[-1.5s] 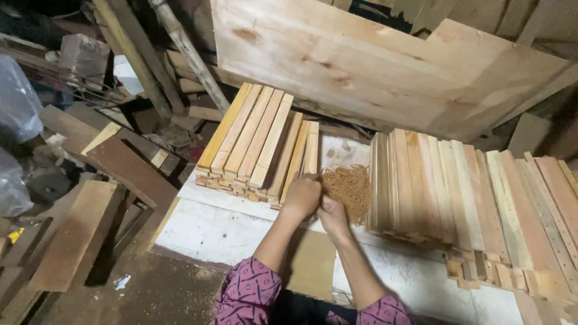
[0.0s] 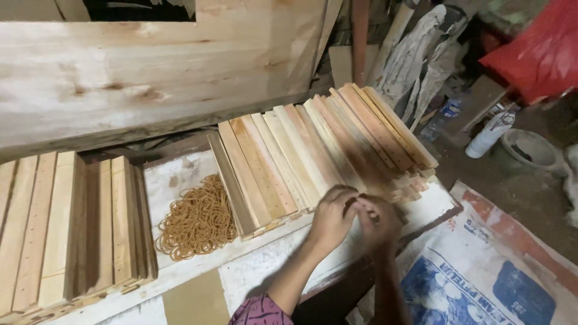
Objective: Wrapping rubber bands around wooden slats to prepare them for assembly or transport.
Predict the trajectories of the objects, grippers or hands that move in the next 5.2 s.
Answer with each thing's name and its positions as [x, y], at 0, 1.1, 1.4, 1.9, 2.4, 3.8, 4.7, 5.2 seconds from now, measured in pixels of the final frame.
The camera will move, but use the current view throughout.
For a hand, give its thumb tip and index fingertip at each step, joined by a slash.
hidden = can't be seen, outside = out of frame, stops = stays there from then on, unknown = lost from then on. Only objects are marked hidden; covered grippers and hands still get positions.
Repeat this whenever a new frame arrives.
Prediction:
pinkish drilled slat bundle: hidden [321, 159] [308, 213] [231, 293] [226, 298] [216, 303] [213, 294] [220, 296]
left hand: [359, 203]/[360, 195] [340, 189]/[330, 190] [290, 263]/[296, 248] [168, 322]/outside outside/[143, 323] outside [263, 299]/[260, 295] [267, 279]/[256, 262]
right hand: [359, 206]/[362, 200] [334, 208]/[336, 198] [329, 230]/[319, 222] [295, 263]/[294, 253] [299, 278]/[292, 251] [214, 258]/[206, 253] [302, 285]/[300, 290] [292, 279]/[290, 244]

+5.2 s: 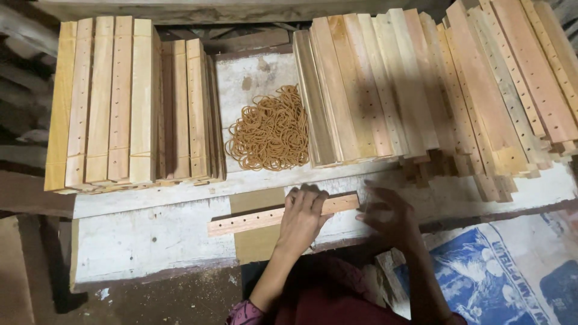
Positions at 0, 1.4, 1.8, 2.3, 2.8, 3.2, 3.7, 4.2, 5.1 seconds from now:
pinkish drilled slat bundle: [283, 215] [284, 224] [283, 225] [270, 224] [257, 220] [296, 222] [277, 217] [274, 218] [267, 222]
tan rubber band: hidden [346, 221] [341, 221] [311, 243] [277, 267] [247, 289] [217, 237] [218, 234] [213, 238]
left hand: [332, 215]/[325, 195] [332, 232]/[326, 211] [333, 230]/[328, 210] [301, 246]/[292, 239] [298, 257]/[265, 224] [300, 239]/[286, 211] [286, 227]/[289, 207] [288, 227]/[288, 206] [291, 201]/[293, 197]
right hand: [356, 223]/[364, 189] [357, 219]/[361, 208] [343, 231]/[338, 210] [315, 235]/[307, 208] [296, 239]/[285, 214] [312, 248]/[317, 212] [343, 198]/[345, 187] [292, 176]/[289, 172] [312, 196]/[311, 186]

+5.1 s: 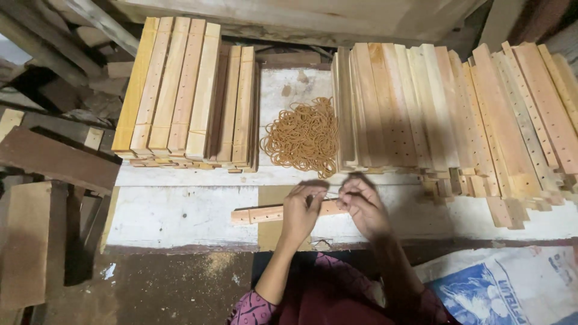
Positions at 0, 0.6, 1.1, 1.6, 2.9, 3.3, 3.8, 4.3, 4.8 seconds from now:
pinkish drilled slat bundle: [301, 211] [302, 209] [309, 210] [308, 209] [306, 221] [303, 221] [300, 230] [254, 95] [227, 89]
tan rubber band: [249, 217] [251, 214] [249, 214] [245, 214] [252, 218] [250, 217] [247, 192] hidden hidden
tan rubber band: [332, 194] [345, 208] [355, 218] [350, 208] [358, 224] [356, 229] [348, 266] hidden hidden
left hand: [326, 195]/[328, 192] [349, 216]/[345, 195] [353, 219]/[349, 195] [351, 214]/[350, 194] [344, 234]/[345, 212] [345, 240]/[344, 218] [321, 257]/[346, 250] [258, 133]/[264, 134] [227, 109]/[234, 112]
right hand: [345, 194]/[345, 185] [392, 215]/[392, 200] [343, 239]/[341, 226] [366, 224]/[356, 210] [354, 234]/[352, 211] [350, 244]/[344, 218] [356, 266]/[345, 250] [263, 149]/[263, 129] [238, 131]/[236, 119]

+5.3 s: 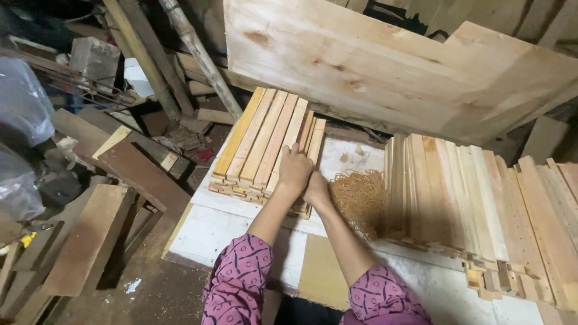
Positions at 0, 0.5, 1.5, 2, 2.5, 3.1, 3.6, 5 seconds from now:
light wooden slat: hidden hidden hidden [506, 244] [355, 225] [359, 221] [359, 221] [329, 221]
grey-brown wooden slat: [398, 182] [398, 182] [398, 182] [398, 182] [398, 182] [398, 182] [406, 181] [333, 223]
left hand: [303, 161]/[304, 165] [395, 253]/[396, 255] outside [478, 310]/[473, 282] [342, 271]/[334, 259] [411, 233]/[403, 213] [410, 224]/[398, 211] [342, 281]/[326, 259]
right hand: [298, 182]/[300, 169] [384, 269]/[390, 251] outside [448, 322]/[470, 314] [344, 290]/[348, 276] [474, 270]/[480, 266] [414, 250]/[414, 242] [337, 255]/[344, 239]

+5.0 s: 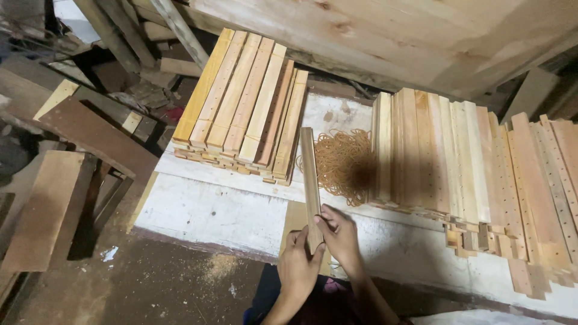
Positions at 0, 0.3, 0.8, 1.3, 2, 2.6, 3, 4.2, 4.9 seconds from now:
light wooden slat: [308, 191] [304, 192] [325, 220] [320, 226] [311, 230] [311, 230] [310, 229] [317, 231] [312, 236]
grey-brown wooden slat: [312, 190] [309, 190] [322, 214] [315, 222] [302, 229] [303, 228] [304, 227] [308, 230] [304, 234]
tan rubber band: hidden hidden hidden hidden hidden hidden [373, 186] [356, 254] [365, 240]
left hand: [322, 249]/[306, 228] [320, 243]/[299, 226] [275, 261]/[277, 240] [265, 243]/[264, 220] [348, 239]/[346, 221] [350, 238]/[347, 219] [350, 237]/[347, 219] [353, 238]/[348, 220] [354, 245]/[350, 227]
right hand: [317, 223]/[323, 207] [310, 221]/[314, 211] [339, 209]/[347, 192] [364, 230]/[373, 221] [367, 237]/[371, 217] [356, 187]/[357, 186] [374, 188]/[375, 196] [345, 262]/[342, 257] [373, 240]/[373, 235]

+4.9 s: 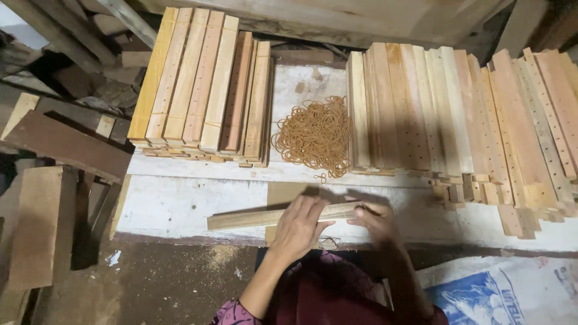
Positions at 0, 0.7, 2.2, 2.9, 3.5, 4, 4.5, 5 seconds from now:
light wooden slat: [285, 218] [284, 222] [339, 206] [294, 213] [291, 217] [294, 216] stops
grey-brown wooden slat: [285, 214] [284, 218] [345, 206] [294, 209] [291, 214] [294, 212] stops
tan rubber band: [348, 210] [341, 218] [324, 277] [239, 223] [240, 225] [240, 224] [241, 221] [236, 226]
tan rubber band: [322, 177] [322, 177] [322, 177] [322, 177] [321, 180] [353, 216] [376, 203] [339, 227]
left hand: [332, 220]/[326, 202] [330, 228]/[327, 208] [339, 233]/[330, 205] [297, 222]/[301, 206] [313, 212]/[308, 191] [346, 219]/[347, 217] [342, 218]/[338, 198] [349, 220]/[345, 195]
right hand: [356, 209]/[356, 204] [339, 230]/[335, 208] [337, 239]/[330, 221] [361, 205]/[362, 196] [324, 185]/[325, 180] [374, 215]/[379, 213] [362, 214]/[374, 189] [331, 244]/[330, 238]

